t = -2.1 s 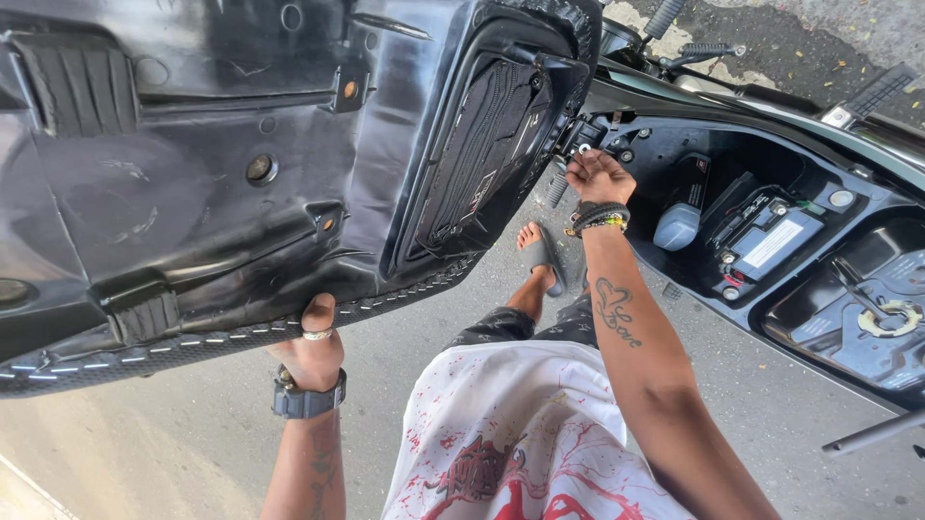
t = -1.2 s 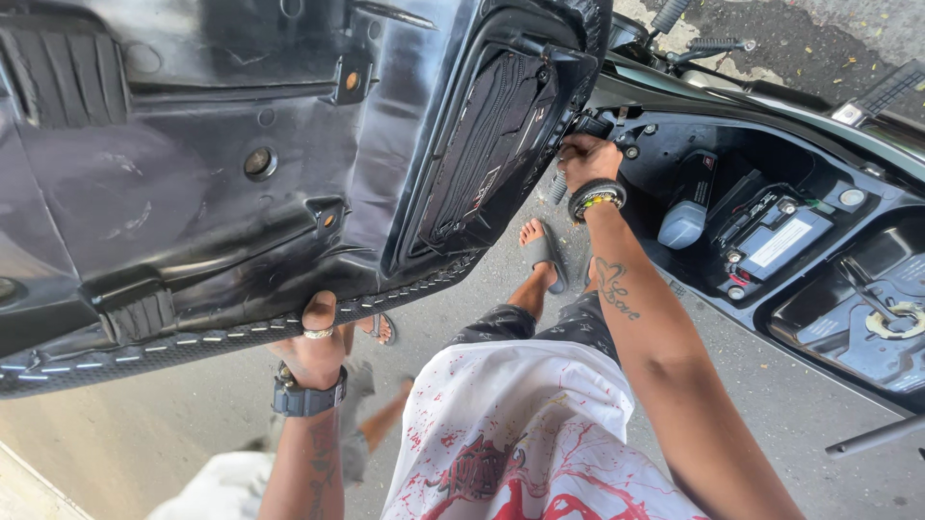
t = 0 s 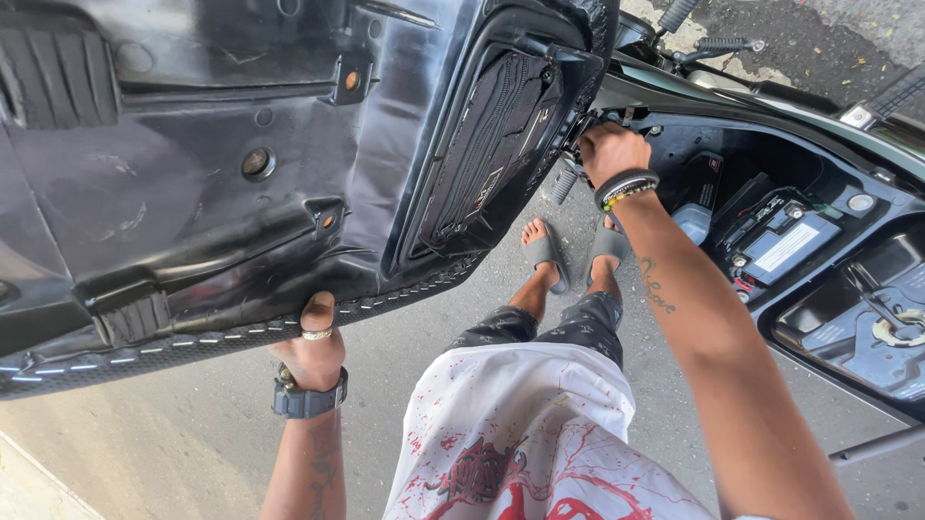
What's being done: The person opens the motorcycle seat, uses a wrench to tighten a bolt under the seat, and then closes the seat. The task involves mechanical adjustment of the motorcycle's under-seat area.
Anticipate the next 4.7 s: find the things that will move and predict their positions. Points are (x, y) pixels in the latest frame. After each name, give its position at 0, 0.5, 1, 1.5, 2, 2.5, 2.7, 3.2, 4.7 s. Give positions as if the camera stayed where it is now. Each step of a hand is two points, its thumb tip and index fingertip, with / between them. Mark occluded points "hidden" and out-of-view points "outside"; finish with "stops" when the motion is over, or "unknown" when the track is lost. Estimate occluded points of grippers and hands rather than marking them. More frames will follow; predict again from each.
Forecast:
right hand: (580, 136)/(585, 136) (572, 139)/(574, 138) (567, 151)/(570, 148) (567, 151)/(569, 142) (565, 154)/(568, 145) (563, 150)/(563, 148) (564, 150)/(562, 148) (566, 151)/(564, 141) (564, 143)/(562, 137)

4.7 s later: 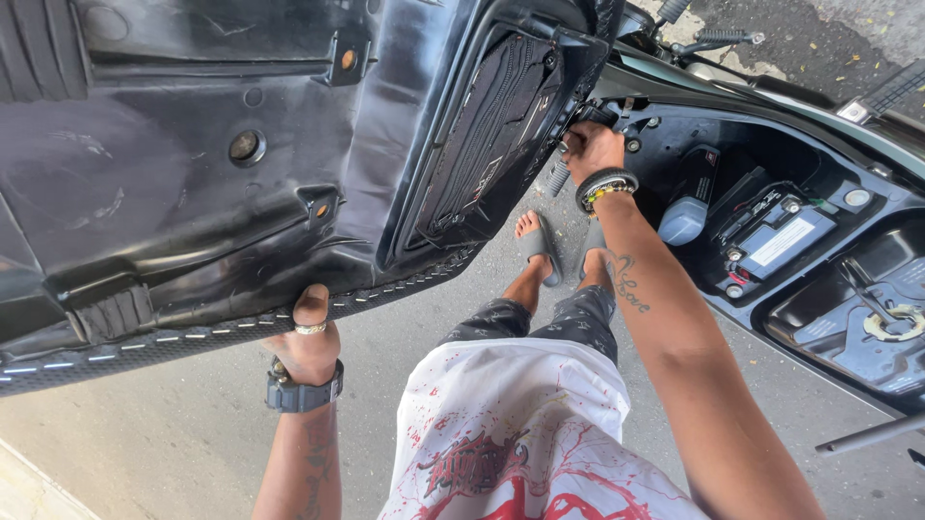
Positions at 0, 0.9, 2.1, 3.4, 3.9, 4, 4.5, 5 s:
black motorcycle seat: (263, 157) (279, 155) (288, 157) (292, 157) (296, 160) stops
left hand: (315, 291)/(281, 255) (331, 294)/(289, 252) (335, 286)/(297, 253) (342, 286)/(285, 251) (344, 293)/(288, 251) stops
right hand: (570, 134)/(568, 127) (606, 126)/(595, 110) (601, 115)/(597, 109) (594, 110)/(599, 103) (597, 104)/(594, 103) (596, 111)/(594, 109) (594, 104)/(592, 103) (594, 104)/(586, 102)

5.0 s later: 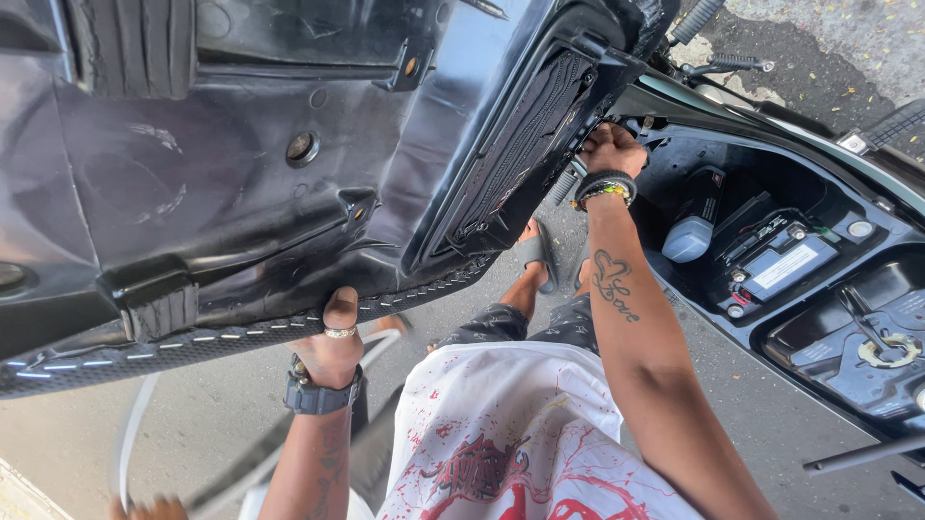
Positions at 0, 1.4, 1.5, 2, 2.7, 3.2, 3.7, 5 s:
black motorcycle seat: (309, 160) (309, 154) (308, 154) (308, 153) (302, 153) (298, 156) (300, 151) (485, 177)
long dark socket wrench: (870, 454) (870, 454) (870, 454) (870, 454) (870, 454) (870, 454) (870, 454) outside
left hand: (346, 297)/(301, 257) (349, 288)/(304, 248) (351, 289)/(303, 248) (349, 293)/(292, 250) (343, 285)/(303, 248) (338, 287)/(294, 248) (341, 288)/(300, 243) (331, 167)/(290, 145)
right hand: (602, 118)/(594, 116) (602, 116)/(597, 113) (601, 114)/(592, 115) (602, 117)/(591, 125) (600, 126)/(594, 133) (602, 122)/(589, 138) (596, 118)/(588, 130) (868, 413)/(901, 411)

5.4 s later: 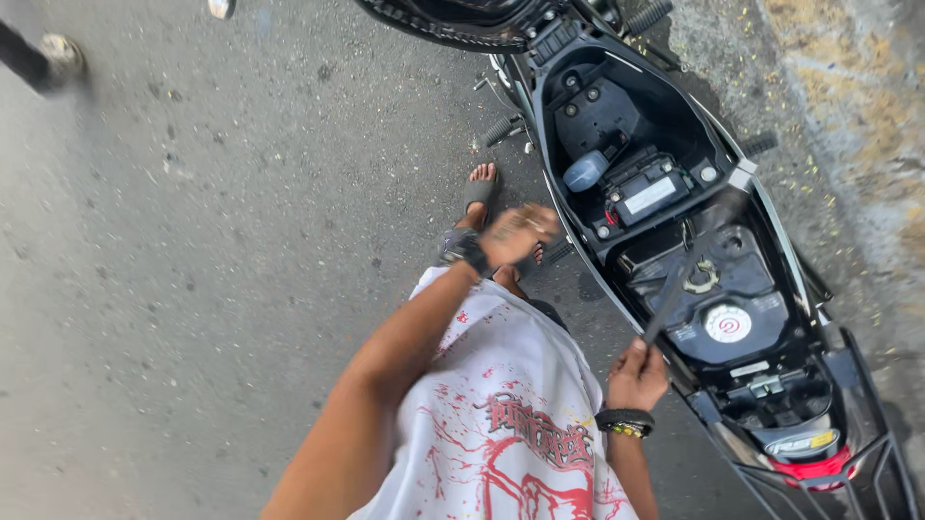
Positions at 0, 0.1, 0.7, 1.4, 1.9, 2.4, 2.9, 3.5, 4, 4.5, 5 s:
long dark socket wrench: (694, 257) (631, 214) (573, 133) (593, 98) (592, 98) (594, 94) (594, 100) (585, 100) (589, 96) (573, 95) (586, 113)
left hand: (555, 216)/(563, 215) (589, 198)/(599, 202) (598, 136)/(605, 137) (606, 134)/(595, 138) (621, 144)/(598, 154) (618, 142)/(603, 140) (613, 141)/(601, 141) (614, 147)/(597, 159) (604, 138)/(611, 143) (601, 140)/(606, 151) (607, 141)/(599, 149)
right hand: (639, 337)/(628, 348) (623, 309)/(617, 321) (619, 230)/(623, 231) (636, 212)/(630, 216) (639, 242)/(653, 233) (648, 235)/(655, 235) (643, 225)/(651, 255) (637, 235)/(648, 265) (648, 236)/(664, 253) (638, 240)/(644, 261) (649, 228)/(645, 269)

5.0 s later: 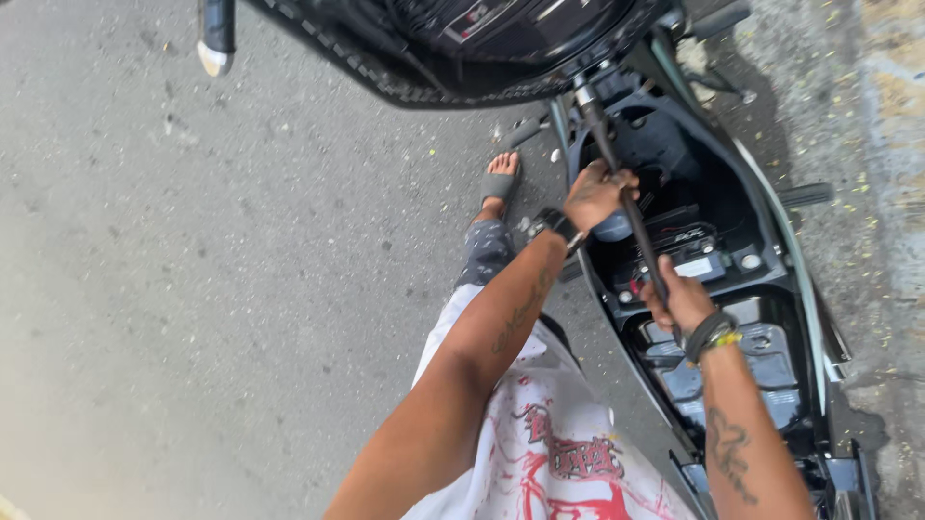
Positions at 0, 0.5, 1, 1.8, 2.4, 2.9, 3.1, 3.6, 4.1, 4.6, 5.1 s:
long dark socket wrench: (624, 198) (625, 188) (626, 188) (620, 191) (644, 190) (648, 188) (649, 188) (661, 188) (650, 188) (651, 192) (641, 182)
left hand: (636, 164)/(627, 168) (633, 175)/(632, 171) (636, 171)/(627, 172) (627, 166)/(622, 176) (646, 164)/(640, 166) (670, 182)/(654, 192) (670, 188)/(656, 193) (670, 187)/(670, 190) (674, 188)/(662, 193) (666, 198)/(665, 189) (671, 196)/(654, 200)
right hand: (665, 258)/(654, 295) (664, 265)/(660, 299) (658, 281)/(673, 294) (645, 284)/(654, 292) (666, 274)/(670, 285) (666, 285)/(682, 277) (675, 289)/(678, 285) (691, 282)/(710, 278) (678, 277)/(685, 289) (683, 268)/(675, 295) (678, 254)/(664, 291)

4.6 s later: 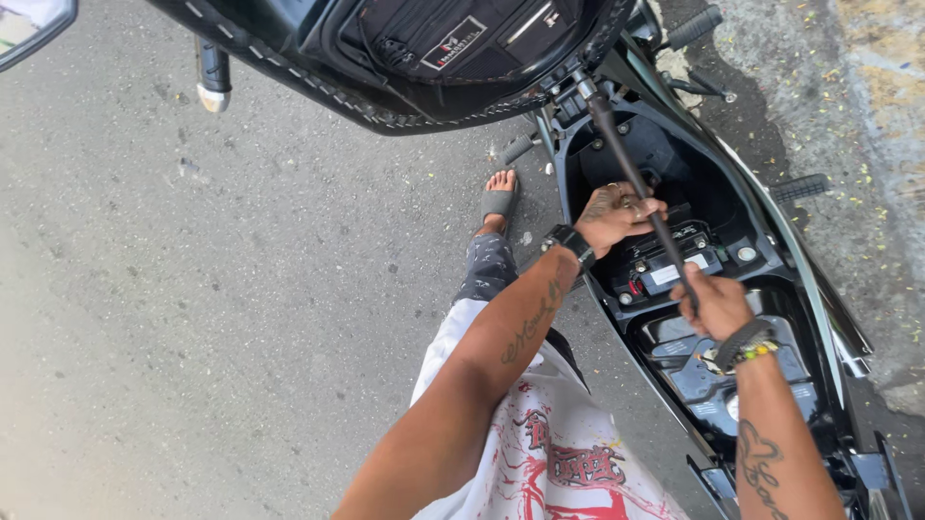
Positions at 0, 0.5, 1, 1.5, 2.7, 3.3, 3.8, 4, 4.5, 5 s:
long dark socket wrench: (643, 195) (633, 186) (642, 187) (641, 183) (638, 192) (557, 216) (509, 198) (513, 202) (700, 136) (743, 153)
left hand: (658, 199)/(657, 191) (662, 197)/(646, 203) (665, 189)/(664, 185) (657, 194)/(655, 194) (642, 167)/(650, 173) (576, 166)/(584, 174) (518, 215)/(509, 177) (563, 196)/(547, 195) (707, 106)/(674, 132) (717, 159)/(719, 138)
right hand: (683, 268)/(679, 297) (677, 254)/(667, 293) (681, 257)/(691, 277) (672, 265)/(691, 285) (658, 269)/(673, 279) (530, 269)/(522, 278) (463, 234)/(463, 228) (483, 228)/(476, 225) (782, 251)/(723, 254) (860, 232)/(729, 215)

